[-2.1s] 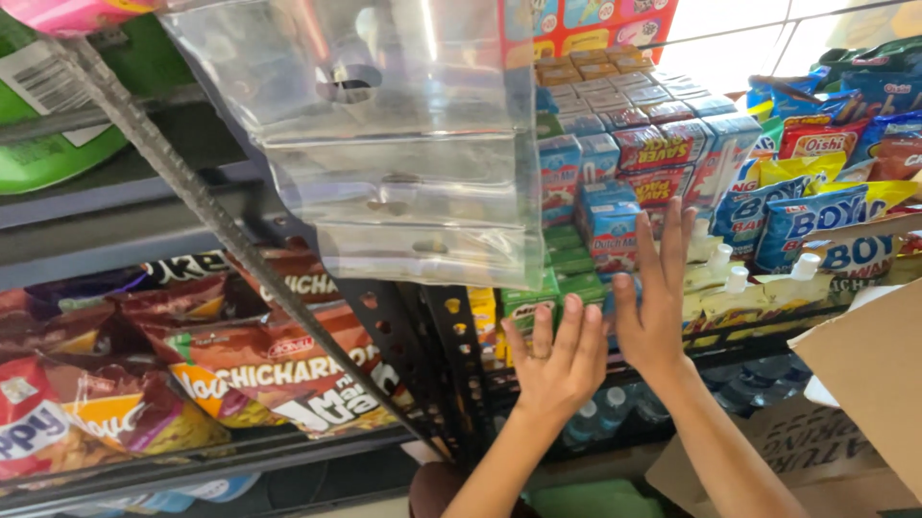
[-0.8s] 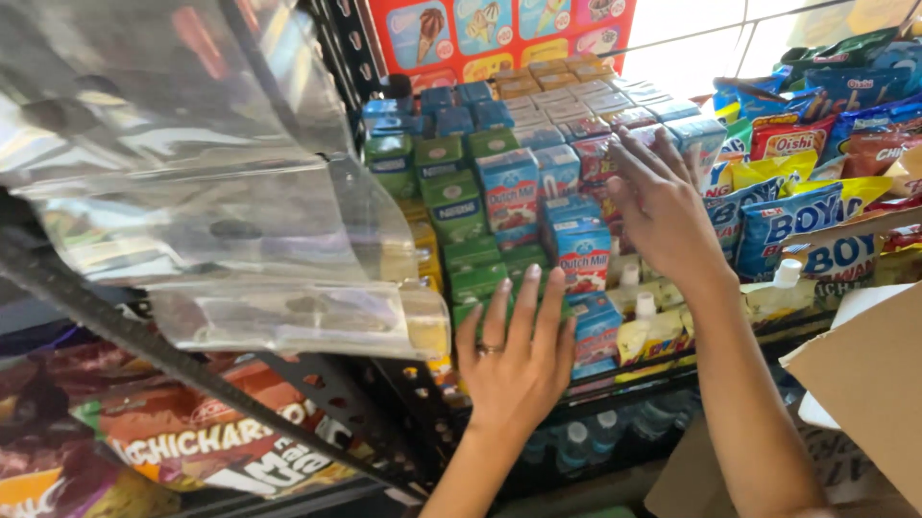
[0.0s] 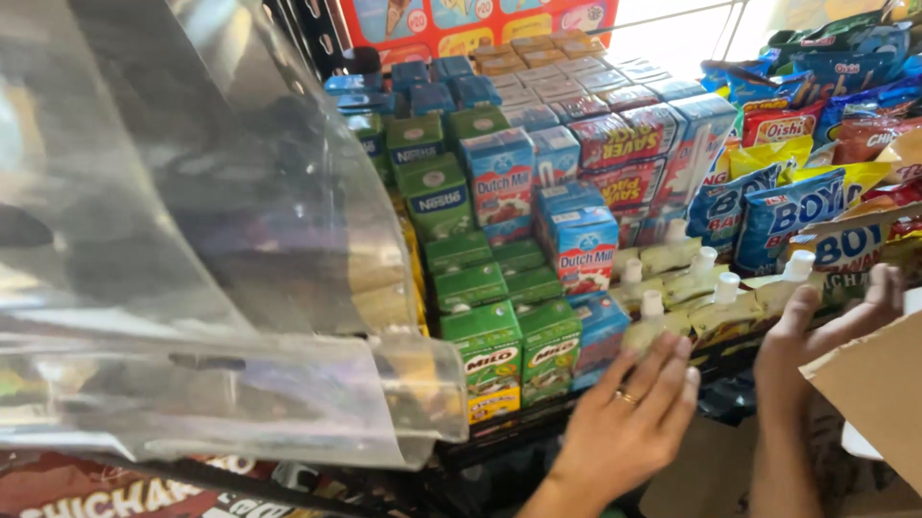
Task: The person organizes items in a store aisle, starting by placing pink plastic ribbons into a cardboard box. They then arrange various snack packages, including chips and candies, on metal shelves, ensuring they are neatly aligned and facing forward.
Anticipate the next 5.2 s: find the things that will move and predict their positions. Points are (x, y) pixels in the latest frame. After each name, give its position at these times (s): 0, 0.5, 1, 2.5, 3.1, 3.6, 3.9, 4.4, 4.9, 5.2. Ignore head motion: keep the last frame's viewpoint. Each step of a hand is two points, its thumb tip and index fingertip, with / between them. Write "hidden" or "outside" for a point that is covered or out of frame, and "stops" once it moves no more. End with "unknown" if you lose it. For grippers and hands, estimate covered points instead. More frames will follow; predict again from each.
left hand: (676, 406)/(687, 370) (682, 372)/(696, 332) (649, 482)/(662, 464) outside outside outside outside outside outside outside
right hand: (808, 290)/(876, 273) (779, 291)/(828, 257) (675, 398)/(686, 370) outside outside outside outside outside outside outside

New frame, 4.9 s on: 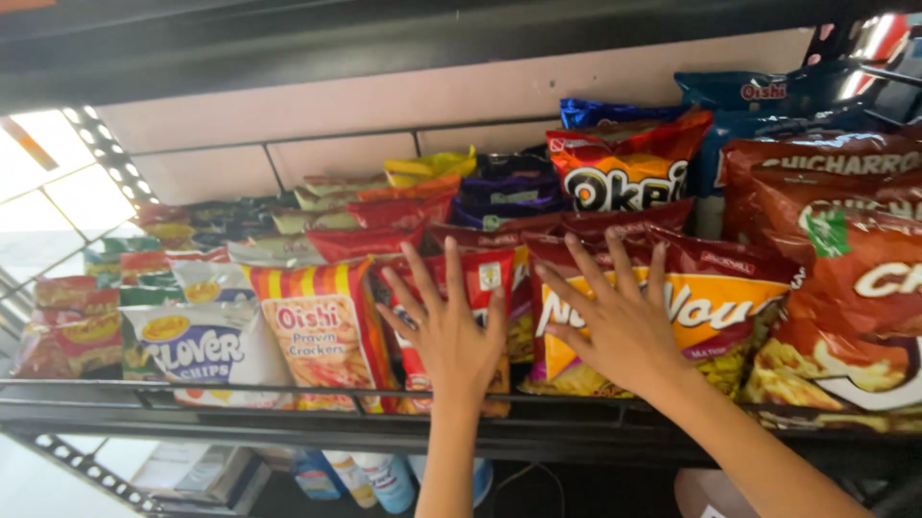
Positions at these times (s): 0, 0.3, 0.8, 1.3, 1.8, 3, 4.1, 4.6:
left hand: (499, 292)/(446, 243) (513, 291)/(501, 245) (513, 307)/(488, 252) (350, 346)/(281, 335) (344, 324)/(277, 291) (178, 347)/(119, 325) (189, 346)/(136, 283) unknown
right hand: (550, 332)/(541, 265) (551, 324)/(541, 259) (537, 328)/(521, 266) (428, 344)/(403, 292) (325, 333)/(285, 291) (280, 404)/(233, 370) (258, 383)/(226, 325) unknown

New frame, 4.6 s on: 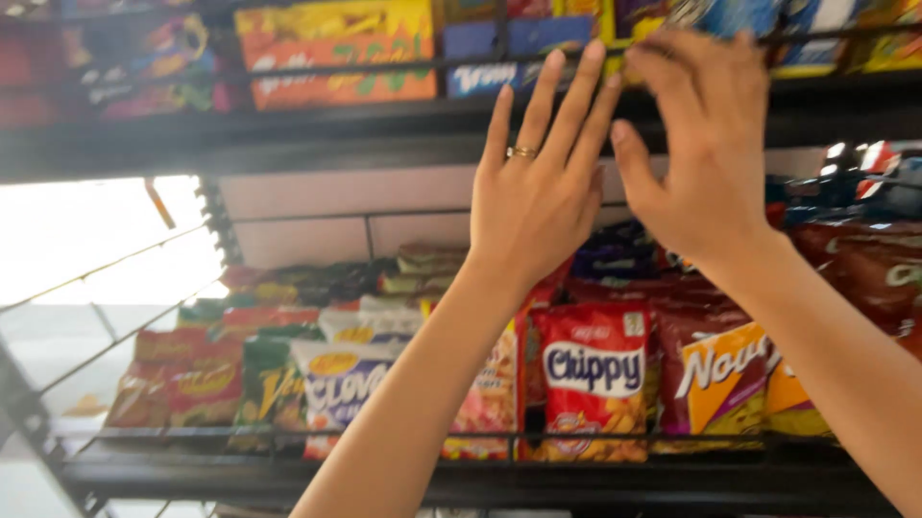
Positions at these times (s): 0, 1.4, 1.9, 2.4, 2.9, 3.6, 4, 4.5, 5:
purple Dairy Milk Freddo bag: hidden outside outside (604, 6) (620, 77) (621, 85) (620, 84) (619, 101) (619, 101)
yellow Chupa Chups sour belt pack: hidden (588, 85) (588, 85) (599, 96) (612, 94) (608, 93) (604, 87) (603, 76) (603, 76)
left hand: (585, 163)/(602, 70) outside outside (576, 15)/outside (576, 25)/(566, 26) (588, 36)/(577, 31) (590, 38)/(579, 31) outside outside
right hand: (618, 129)/(635, 58) outside outside outside (613, 36)/(622, 18) (616, 35)/(600, 31) (602, 34)/(605, 24) outside outside

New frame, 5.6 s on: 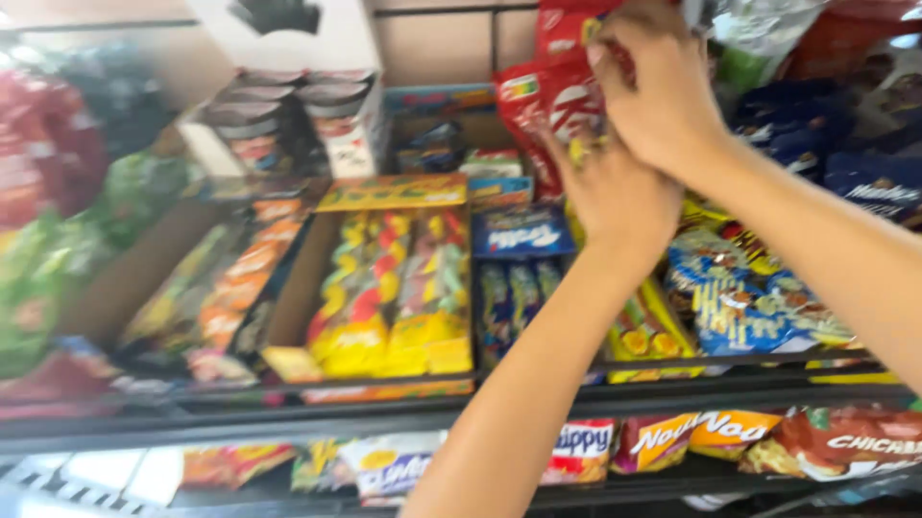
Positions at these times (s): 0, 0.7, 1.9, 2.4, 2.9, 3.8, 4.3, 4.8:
bunch of small blue snack packets: (429, 147) (429, 147) (438, 189) (431, 189) (433, 195) (423, 136) (393, 181) (386, 195)
left hand: (651, 161)/(624, 100) (411, 231)/(388, 200) (425, 239)/(416, 219) (422, 237)/(414, 221) (421, 238)/(414, 221) (419, 237)/(407, 208) (416, 191)/(326, 132) (386, 202)/(361, 171)
right hand: (601, 62)/(603, 55) (443, 169)/(445, 157) (440, 227)/(445, 215) (434, 221)/(440, 206) (435, 217)/(429, 187) (417, 145)/(422, 128) (393, 177)/(396, 162) (383, 134)/(363, 144)

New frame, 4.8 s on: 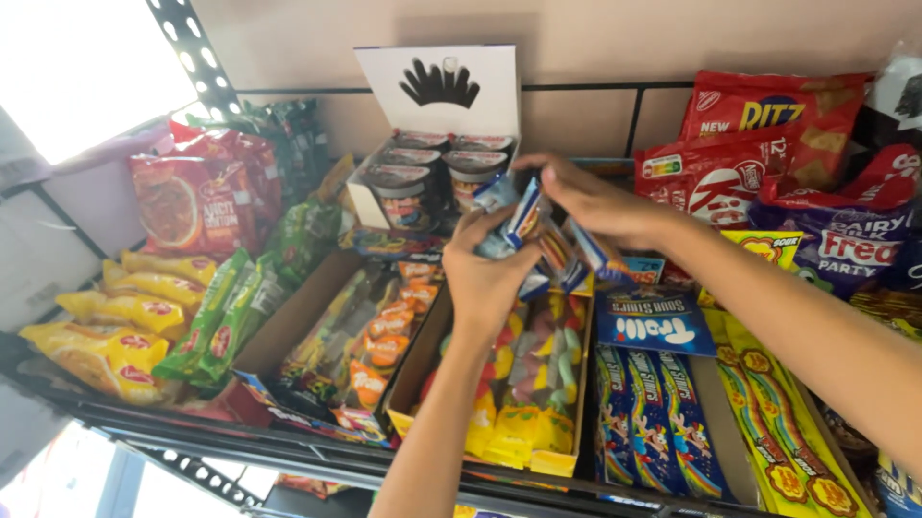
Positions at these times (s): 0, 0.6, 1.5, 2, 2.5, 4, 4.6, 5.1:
bunch of small blue snack packets: (530, 233) (517, 215) (525, 209) (525, 214) (520, 214) (522, 208) (498, 206) (504, 206)
left hand: (535, 244)/(513, 208) (529, 245)/(518, 203) (532, 245)/(525, 205) (534, 249)/(526, 208) (526, 243)/(519, 206) (530, 247)/(524, 206) (514, 231)/(513, 194) (520, 238)/(520, 198)
right hand: (543, 172)/(514, 176) (546, 175)/(563, 198) (544, 208)/(543, 201) (550, 205)/(555, 202) (558, 228)/(548, 213) (556, 198)/(556, 188) (570, 165)/(568, 151) (540, 227)/(533, 217)

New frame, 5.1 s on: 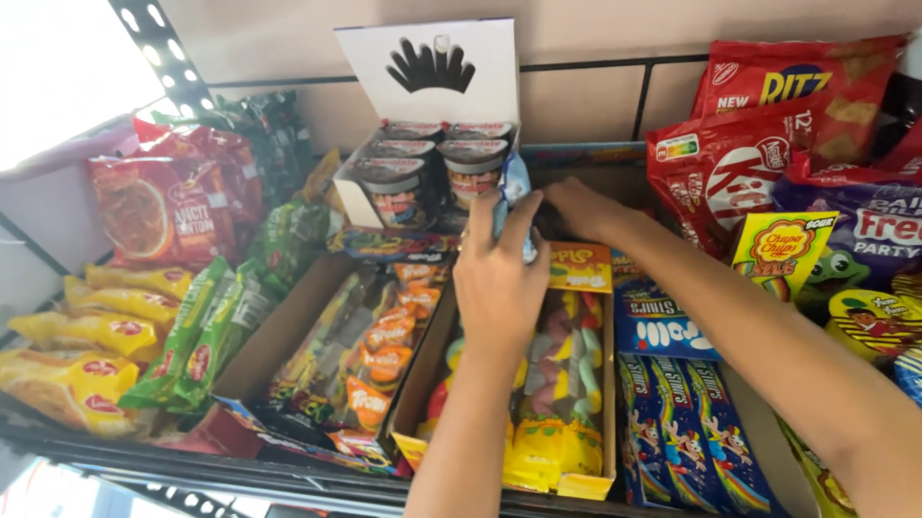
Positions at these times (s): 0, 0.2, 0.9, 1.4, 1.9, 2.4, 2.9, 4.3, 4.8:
bunch of small blue snack packets: (516, 201) (516, 197) (513, 232) (513, 235) (497, 219) (505, 219) (485, 220) (544, 184) (549, 206)
left hand: (534, 235)/(534, 192) (535, 235)/(535, 191) (528, 234)/(498, 160) (527, 240)/(509, 174) (528, 233)/(523, 181) (520, 235)/(507, 167) (524, 229)/(486, 167) (502, 233)/(500, 184) (548, 262)/(530, 246)
right hand: (546, 220)/(538, 210) (556, 220)/(556, 211) (554, 185)/(536, 163) (570, 201)/(552, 189) (561, 194)/(551, 187) (522, 142)/(515, 138) (563, 154)/(555, 139) (557, 181)/(548, 164) (572, 190)/(568, 177)

